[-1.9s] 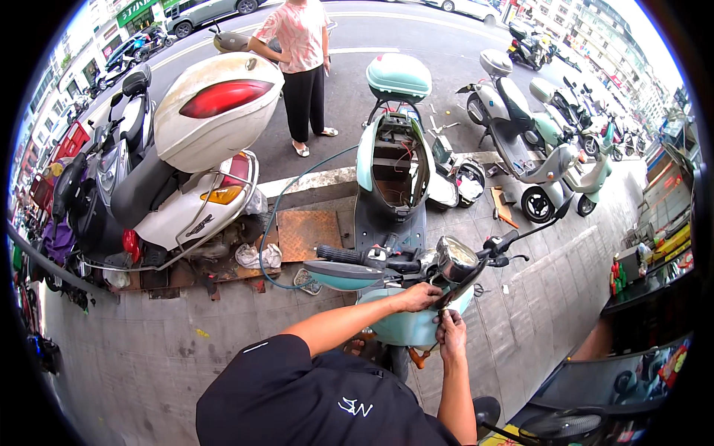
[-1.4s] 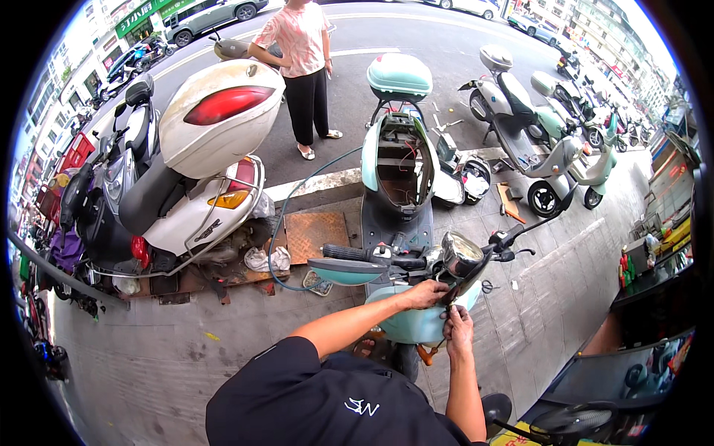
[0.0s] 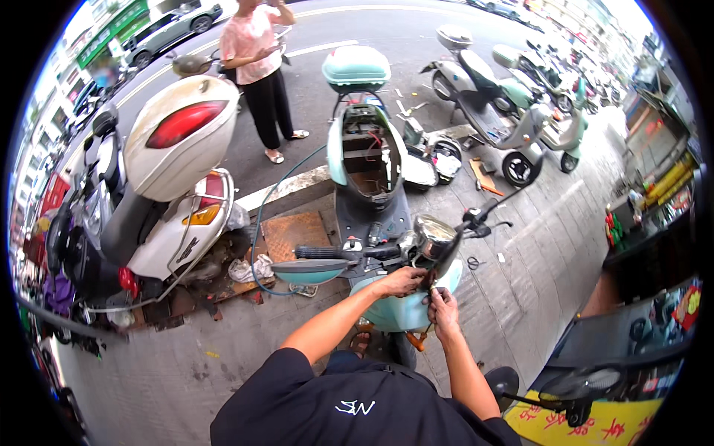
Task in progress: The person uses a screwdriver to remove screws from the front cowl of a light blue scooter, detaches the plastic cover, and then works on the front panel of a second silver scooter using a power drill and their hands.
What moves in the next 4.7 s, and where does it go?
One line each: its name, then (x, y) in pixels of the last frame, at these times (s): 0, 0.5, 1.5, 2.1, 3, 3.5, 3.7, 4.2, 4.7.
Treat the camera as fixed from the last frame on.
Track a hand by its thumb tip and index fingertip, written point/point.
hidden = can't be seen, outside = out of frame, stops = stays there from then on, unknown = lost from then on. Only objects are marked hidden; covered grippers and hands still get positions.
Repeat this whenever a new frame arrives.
dark tinted plastic windshield cover: (444, 259) (431, 254) (436, 289) (408, 322) (349, 314) (347, 315) (351, 315) (352, 331) (375, 344)
orange T-handle screwdriver: (418, 338) (418, 336) (464, 321) (453, 307) (452, 304) (452, 303) (450, 301) (404, 332) (482, 242)
left hand: (425, 280)/(431, 280) (411, 280)/(417, 283) (415, 306)/(421, 314) (377, 349)/(378, 355) (321, 338)/(324, 346) (318, 335)/(321, 344) (324, 337)/(328, 345) (339, 351)/(350, 357) (366, 376)/(372, 381)
right hand: (434, 289)/(432, 291) (426, 286)/(421, 292) (414, 329)/(420, 319) (439, 269)/(441, 265) (420, 267)/(434, 259) (427, 264)/(435, 260) (432, 276)/(438, 273) (367, 380)/(362, 372) (425, 217)/(433, 194)

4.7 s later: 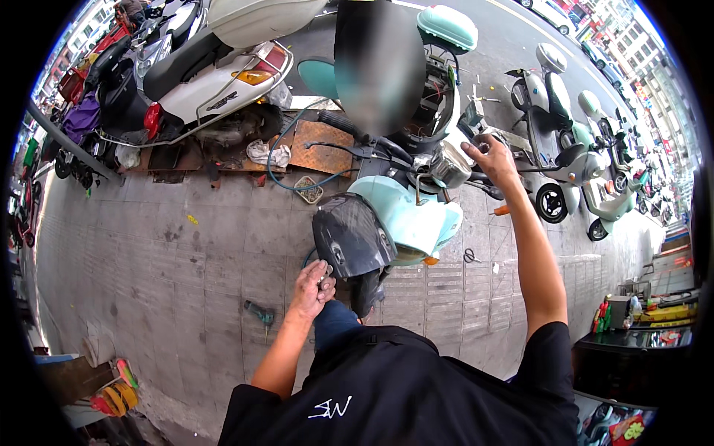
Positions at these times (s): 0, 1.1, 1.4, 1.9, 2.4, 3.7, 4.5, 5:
dark tinted plastic windshield cover: (351, 235) (383, 212) (383, 203) (479, 116) (484, 137) (429, 117) (412, 144) (429, 136)
orange T-handle screwdriver: (501, 207) (499, 217) (475, 236) (476, 223) (484, 236) (451, 228) (469, 218) (463, 222)
chrome speedometer housing: (451, 164) (437, 180) (451, 196) (432, 193) (441, 197) (419, 174) (444, 195) (452, 194)
left hand: (322, 262)/(325, 272) (348, 224)/(339, 228) (345, 212)/(348, 216) (439, 138)/(440, 145) (467, 153)/(459, 159) (405, 125)/(402, 133) (407, 167)/(407, 180) (425, 155)/(424, 166)
right hand: (463, 146)/(479, 141) (443, 203)/(463, 178) (464, 178)/(465, 187) (435, 165)/(433, 175) (457, 182)/(462, 172) (449, 169)/(442, 171) (464, 172)/(465, 175) (473, 175)/(471, 184)

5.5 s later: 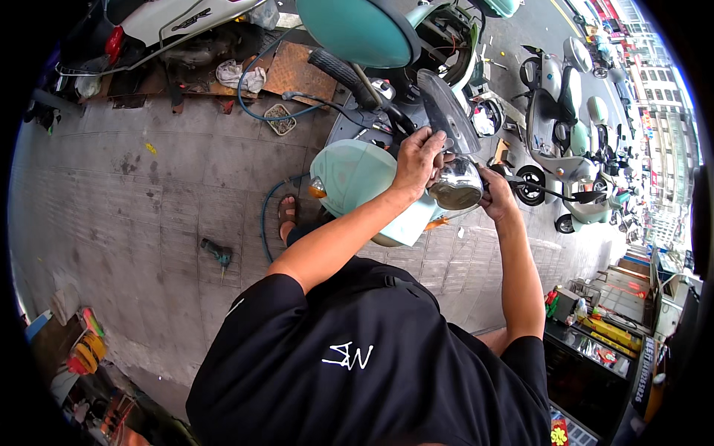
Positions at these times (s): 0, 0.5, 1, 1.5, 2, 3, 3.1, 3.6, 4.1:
dark tinted plastic windshield cover: (448, 111) (480, 93) (440, 54) (426, 68) (470, 95) (467, 130) (462, 122) (457, 124) (451, 114)
orange T-handle screwdriver: (444, 220) (440, 220) (459, 211) hidden hidden hidden hidden hidden hidden
chrome speedometer housing: (456, 184) (457, 173) (454, 151) (459, 148) (456, 176) (459, 186) (458, 184) (456, 188) (451, 189)
left hand: (443, 135)/(439, 150) (477, 96)/(471, 103) (427, 62)/(421, 71) (416, 63)/(411, 67) (433, 88)/(438, 104) (454, 128)/(449, 139) (450, 124)/(446, 136) (455, 127)/(447, 131) (455, 122)/(447, 126)
right hand: (481, 165)/(475, 171) (483, 186)/(474, 180) (458, 135)/(455, 136) (445, 129)/(441, 116) (458, 154)/(450, 147) (473, 164)/(467, 154) (467, 167)/(463, 152) (466, 170)/(474, 148) (434, 213)/(443, 175)

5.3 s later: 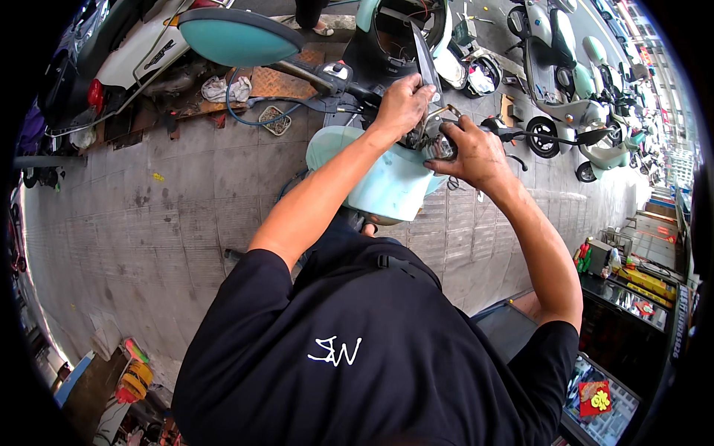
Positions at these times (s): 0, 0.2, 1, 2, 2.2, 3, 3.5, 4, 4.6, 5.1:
dark tinted plastic windshield cover: (426, 65) (433, 59) (396, 63) (443, 111) (439, 116) (384, 224) (335, 279) (224, 245) (246, 291) (236, 279)
orange T-handle screwdriver: hidden hidden (444, 183) (378, 198) (351, 199) (438, 262) (395, 231) (263, 264) (280, 221) (287, 204)
left hand: (431, 89)/(424, 98) (440, 77)/(435, 85) (393, 79)/(387, 88) (372, 125)/(384, 128) (363, 108)/(377, 119) (366, 259)/(377, 257) (299, 300)/(309, 303) (198, 262)/(213, 248) (219, 298)/(229, 291) (227, 288)/(230, 279)
right hand: (433, 166)/(447, 131) (428, 148)/(448, 120) (544, 159)/(525, 152) (388, 47)/(381, 41) (338, 82)/(363, 41) (439, 199)/(434, 186) (359, 241)/(359, 241) (246, 232)/(253, 234) (271, 201)/(274, 195) (270, 215)/(271, 212)

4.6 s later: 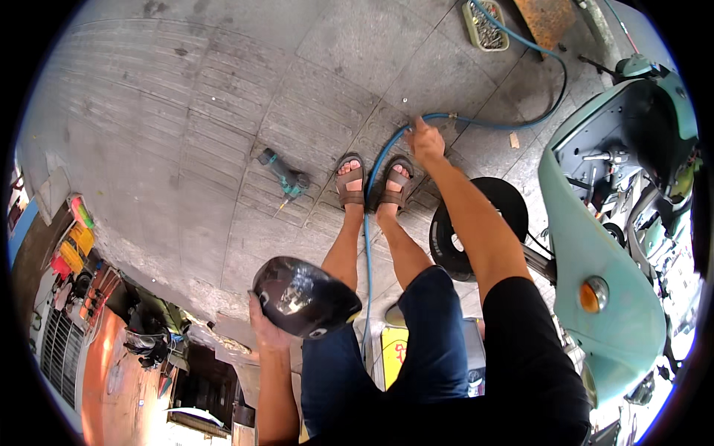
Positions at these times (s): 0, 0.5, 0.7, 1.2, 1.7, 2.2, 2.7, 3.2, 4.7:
dark tinted plastic windshield cover: (306, 297) (272, 227) (272, 197) (243, 197) (264, 184) (297, 278) (286, 306) (366, 370) (610, 309)
orange T-handle screwdriver: (445, 223) (417, 148) hidden hidden hidden (302, 135) (381, 218) hidden hidden
teal cordless power drill: (284, 175) (284, 175) (284, 175) (284, 175) (291, 165) (298, 156) (326, 230) (475, 371) (521, 338)
left hand: (245, 292)/(266, 274) (251, 239)/(260, 224) (250, 220)/(260, 203) (240, 223)/(245, 208) (257, 221)/(262, 204) (285, 297)/(288, 284) (261, 323)/(270, 307) (310, 405)/(314, 352) (620, 310)/(614, 309)
right hand: (403, 131)/(411, 123) (373, 138)/(376, 133) (374, 149)/(379, 142) (386, 114)/(390, 108) (298, 209)/(294, 198) (304, 187)/(301, 183) (316, 241)/(321, 198) (459, 386)/(480, 348) (524, 333)/(514, 330)

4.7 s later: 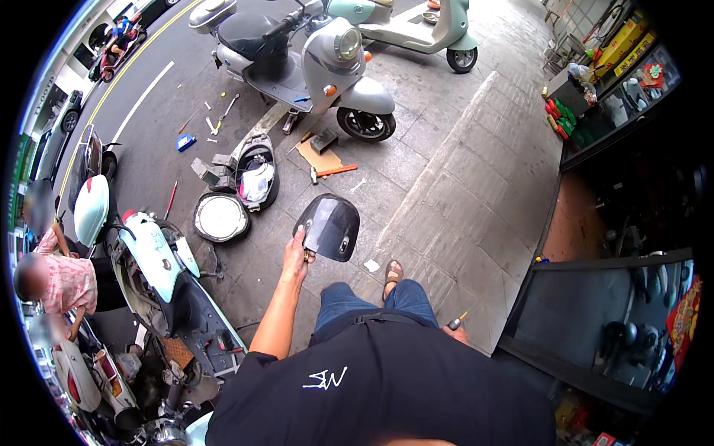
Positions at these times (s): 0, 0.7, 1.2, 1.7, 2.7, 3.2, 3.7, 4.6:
dark tinted plastic windshield cover: (328, 227) (361, 165) (368, 172) (363, 172) hidden hidden hidden hidden
teal cordless power drill: (455, 326) (447, 178) (408, 165) (398, 159) hidden hidden hidden hidden
chrome speedometer housing: (176, 445) (176, 445) (176, 445) (176, 445) (176, 445) (176, 445) (176, 441) (165, 428)
small metal screws and fittings: hidden (357, 179) (369, 184) (373, 184) hidden hidden hidden hidden
left hand: (298, 231)/(306, 243) (349, 166)/(352, 174) (362, 176)/(365, 180) (363, 203)/(367, 212) (265, 367)/(268, 362) outside (178, 434)/(184, 443) (180, 425)/(166, 429)
right hand: (440, 329)/(448, 328) (438, 179)/(447, 174) (399, 171)/(402, 163) (400, 169)/(402, 165) (272, 181)/(272, 181) (160, 361)/(166, 361) (175, 426)/(178, 421) (182, 436)/(187, 434)

